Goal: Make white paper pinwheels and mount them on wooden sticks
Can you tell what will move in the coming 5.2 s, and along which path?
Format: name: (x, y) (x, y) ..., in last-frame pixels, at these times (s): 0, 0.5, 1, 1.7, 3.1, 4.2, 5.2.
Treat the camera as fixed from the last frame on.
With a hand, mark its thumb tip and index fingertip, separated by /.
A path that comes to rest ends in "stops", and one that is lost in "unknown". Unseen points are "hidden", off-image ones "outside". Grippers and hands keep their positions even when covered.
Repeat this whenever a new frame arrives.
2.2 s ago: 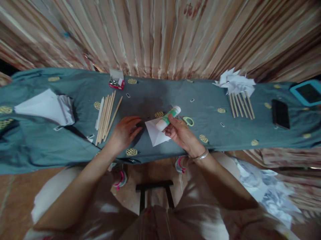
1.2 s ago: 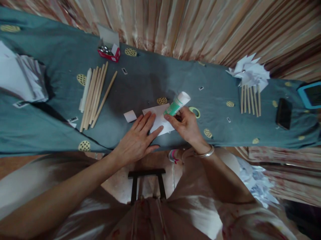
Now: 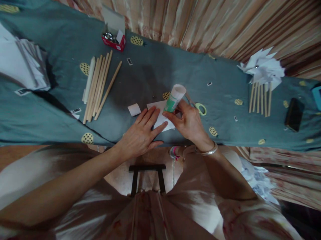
green and white glue stick: (174, 99) (171, 102) (175, 104) (179, 99) (173, 104) (175, 98) (208, 92)
right hand: (163, 112)/(169, 110) (162, 115)/(168, 112) (166, 116)/(173, 117) (168, 113)/(175, 113) (165, 117)/(170, 115) (166, 112)/(172, 110) (201, 95)/(194, 102)

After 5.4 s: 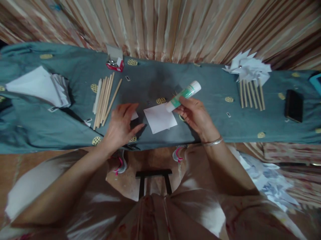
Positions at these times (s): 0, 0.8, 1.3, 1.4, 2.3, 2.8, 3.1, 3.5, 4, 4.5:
green and white glue stick: (184, 95) (164, 104) (163, 105) (162, 106) (131, 98) stops
white glue stick cap: (134, 115) (141, 116) (142, 115) (141, 115) (117, 106) stops
left hand: (143, 124)/(140, 105) (149, 120)/(147, 111) (149, 119)/(147, 111) (149, 119)/(147, 111) (126, 106)/(125, 101) (149, 127)/(154, 125) (150, 126)/(155, 124) (159, 134)/(159, 135) (161, 135)/(164, 131) (159, 135)/(162, 132)
right hand: (178, 98)/(176, 104) (161, 105)/(163, 104) (157, 107)/(159, 108) (155, 109)/(158, 110) (171, 114)/(166, 114) (175, 119)/(170, 116) (176, 117)/(172, 115) (174, 129)/(169, 127) (166, 130)/(166, 131) (166, 130)/(165, 132)

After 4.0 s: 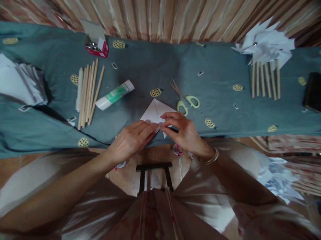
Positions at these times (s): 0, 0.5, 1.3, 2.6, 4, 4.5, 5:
right hand: (162, 128)/(161, 129) (162, 127)/(161, 130) (162, 128)/(163, 130) (162, 127)/(162, 132) (166, 126)/(155, 125) (164, 127)/(154, 127) (173, 120)/(162, 111)

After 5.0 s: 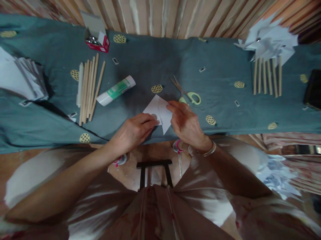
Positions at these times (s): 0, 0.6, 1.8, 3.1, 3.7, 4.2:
left hand: (154, 127)/(159, 125) (150, 124)/(155, 121) (150, 125)/(156, 124) (149, 124)/(155, 122) (151, 129)/(155, 113) (155, 132)/(156, 129)
right hand: (174, 117)/(163, 108) (170, 120)/(160, 117) (164, 122)/(152, 118) (173, 116)/(165, 106) (171, 118)/(165, 113) (166, 137)/(162, 123)

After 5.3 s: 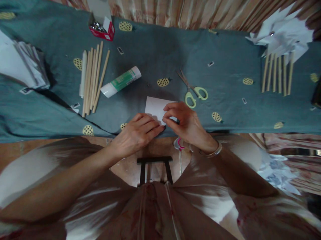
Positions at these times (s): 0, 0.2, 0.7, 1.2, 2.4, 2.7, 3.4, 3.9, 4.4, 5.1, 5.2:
white paper square with diagonal slits: (160, 112) (160, 112) (159, 112) (159, 112) (160, 110) (160, 110) (161, 110) (155, 107) (155, 107) (160, 112) (160, 112)
left hand: (156, 133)/(166, 129) (157, 133)/(165, 129) (158, 133)/(163, 130) (158, 133)/(164, 130) (159, 130)/(161, 129) (160, 129)/(163, 126) (155, 124)/(161, 122) (157, 125)/(159, 119) (154, 124)/(152, 124) (152, 129)/(154, 129) (154, 130)/(158, 126)
right hand: (165, 118)/(164, 122) (163, 118)/(163, 121) (163, 118)/(163, 122) (162, 118)/(162, 120) (161, 122)/(152, 120) (166, 120)/(156, 120) (178, 107)/(170, 101) (175, 116)/(168, 112) (176, 120)/(167, 114) (167, 123)/(165, 126) (167, 121)/(165, 125)

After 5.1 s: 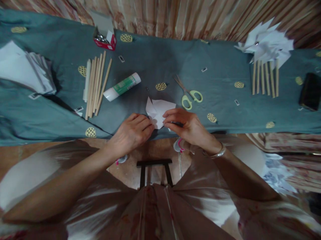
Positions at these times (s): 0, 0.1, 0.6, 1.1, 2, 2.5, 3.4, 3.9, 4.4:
left hand: (152, 130)/(154, 131) (153, 131)/(157, 128) (154, 131)/(159, 126) stops
right hand: (166, 124)/(164, 127) (165, 122)/(163, 126) (163, 119)/(161, 123) (163, 117)/(161, 122) (161, 122)/(163, 122) (161, 121)/(162, 121) (161, 124)/(160, 122) (162, 124)/(156, 121) (163, 123)/(154, 119)

